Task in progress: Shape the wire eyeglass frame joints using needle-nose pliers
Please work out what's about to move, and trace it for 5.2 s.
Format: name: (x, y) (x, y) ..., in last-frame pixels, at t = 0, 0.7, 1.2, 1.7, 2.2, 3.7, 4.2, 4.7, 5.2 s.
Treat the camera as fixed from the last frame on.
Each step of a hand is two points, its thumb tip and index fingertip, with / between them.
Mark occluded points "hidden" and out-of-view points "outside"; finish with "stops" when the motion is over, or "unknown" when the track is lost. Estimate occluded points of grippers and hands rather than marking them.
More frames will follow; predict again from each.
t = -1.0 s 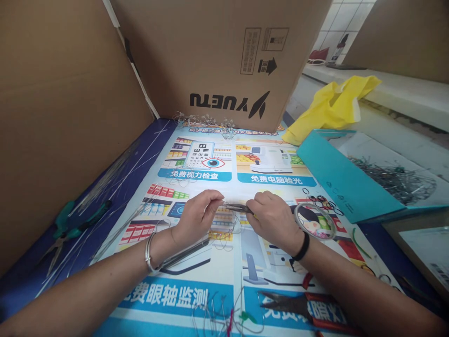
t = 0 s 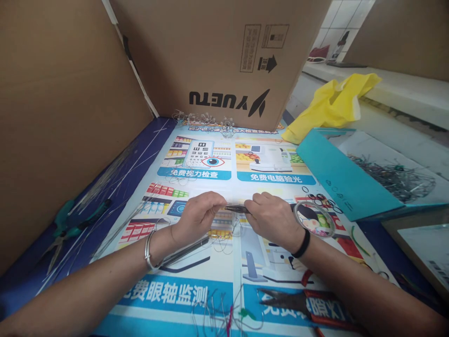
left hand: (221, 204)/(227, 206) (222, 204)/(226, 210) (224, 204)/(228, 202) (220, 205)/(221, 210) (222, 203)/(220, 209) (227, 207)/(223, 212) (228, 210)/(224, 213) (231, 214)/(226, 217) (232, 215)/(226, 217)

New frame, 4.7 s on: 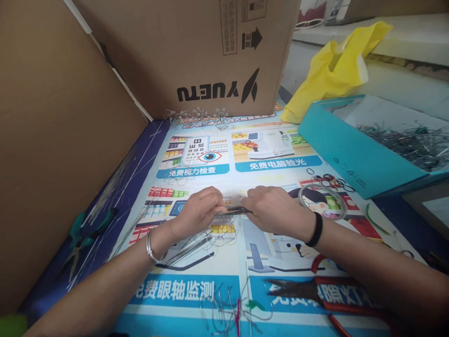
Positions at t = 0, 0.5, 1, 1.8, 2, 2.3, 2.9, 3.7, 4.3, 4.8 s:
yellow-handled needle-nose pliers: (243, 210) (242, 210) (246, 198) (243, 203) (242, 204) stops
left hand: (227, 209)/(224, 212) (227, 210)/(223, 212) (219, 200)/(217, 204) (219, 202)/(218, 204) (221, 205)/(220, 205) (224, 210)/(224, 209) stops
right hand: (250, 210)/(251, 210) (251, 210)/(252, 211) (245, 202)/(250, 201) (249, 203)/(246, 198) (248, 205)/(249, 203) (251, 203)/(250, 204) (256, 203)/(254, 206) stops

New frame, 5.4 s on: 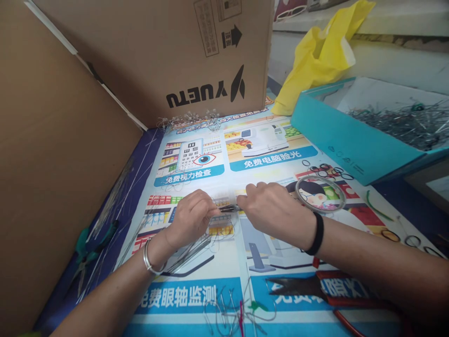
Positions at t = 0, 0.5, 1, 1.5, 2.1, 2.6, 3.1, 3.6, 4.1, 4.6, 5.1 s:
yellow-handled needle-nose pliers: (235, 208) (237, 205) (236, 205) (237, 202) (242, 194) (240, 199) (238, 200) (239, 198) stops
looped wire frame: (221, 227) (221, 221) (220, 221) (220, 221) (222, 212) (221, 214) (221, 222) (221, 221) (222, 221) (223, 222) (217, 208)
left hand: (218, 210)/(214, 213) (213, 209)/(212, 209) (215, 212)/(214, 211) (213, 211)/(213, 209) (213, 214)/(214, 215) (214, 212)/(214, 211) (214, 209)/(215, 210) (210, 205)/(212, 204) (211, 204)/(213, 204) (213, 205)/(214, 206) (207, 194)/(207, 197)
right hand: (252, 202)/(251, 207) (246, 202)/(250, 204) (253, 200)/(252, 205) (252, 196)/(251, 200) (246, 193)/(249, 192) (248, 195)/(251, 196) (252, 191)/(252, 198) (248, 198)/(250, 198) (247, 199)/(250, 199) (248, 198)/(250, 200) (245, 198)/(246, 195)

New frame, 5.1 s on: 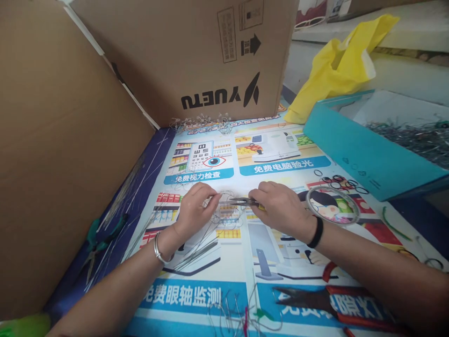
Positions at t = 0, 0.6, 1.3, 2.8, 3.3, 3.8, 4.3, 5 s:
yellow-handled needle-nose pliers: (249, 202) (248, 205) (250, 203) (246, 187) (247, 187) (246, 187) (247, 187) (246, 184)
left hand: (217, 196)/(217, 199) (211, 193)/(214, 192) (213, 192)/(215, 191) (210, 188)/(211, 187) (188, 179)/(188, 177) (167, 231)/(166, 226) (172, 224)/(171, 228) (178, 241)/(179, 238)
right hand: (254, 203)/(255, 201) (255, 203)/(257, 203) (254, 202)/(256, 201) (241, 191)/(248, 191) (241, 191)/(247, 190) (241, 193)/(246, 191) (241, 192)/(249, 192) (241, 190)/(250, 194)

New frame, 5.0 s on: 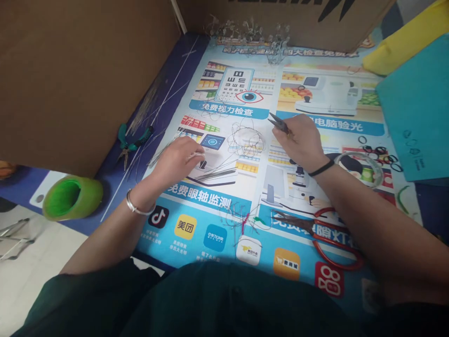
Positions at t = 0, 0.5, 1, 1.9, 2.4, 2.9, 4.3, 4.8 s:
yellow-handled needle-nose pliers: (283, 126) (279, 131) (287, 129) (312, 114) (299, 123) (292, 130) (303, 123) (302, 125)
short thin wire piece: hidden (229, 208) (242, 200) (285, 117) (277, 126) (274, 128) (279, 123) (279, 124)
left hand: (204, 158)/(204, 157) (219, 212)/(222, 218) (233, 200)/(234, 207) (280, 119)/(279, 125) (276, 119)/(273, 129) (271, 123)/(270, 130) (280, 116)/(274, 130) (275, 123)/(271, 131)
right hand: (275, 131)/(281, 139) (272, 135)/(277, 138) (278, 131)/(280, 136) (285, 124)/(290, 126) (280, 127)/(284, 131) (277, 131)/(276, 134) (284, 123)/(280, 127) (283, 125)/(280, 130)

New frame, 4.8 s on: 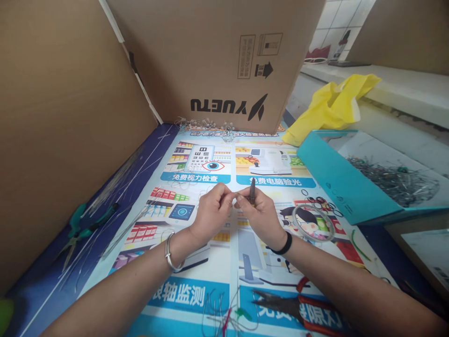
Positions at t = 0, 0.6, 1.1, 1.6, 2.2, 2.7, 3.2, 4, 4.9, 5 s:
yellow-handled needle-nose pliers: (253, 195) (245, 190) (233, 205) stops
short thin wire piece: (235, 195) (221, 179) (224, 176) (229, 183) (229, 185) (224, 191) (227, 190) (223, 191) (227, 191) (227, 191)
left hand: (232, 194)/(231, 201) (219, 178)/(219, 184) (216, 175)/(217, 184) (218, 177)/(221, 182) (222, 180)/(221, 183) (223, 182)/(223, 187) (223, 184)/(226, 189) (219, 180)/(222, 186) (224, 186)/(225, 192) (224, 187)/(226, 192)
right hand: (238, 196)/(238, 199) (237, 193)/(233, 203) (228, 206)/(223, 224) (229, 207)/(229, 233) (228, 207)/(230, 237) (223, 210)/(233, 236) (227, 209)/(234, 238) (223, 215)/(233, 240) (227, 211)/(233, 244) (227, 211)/(233, 244)

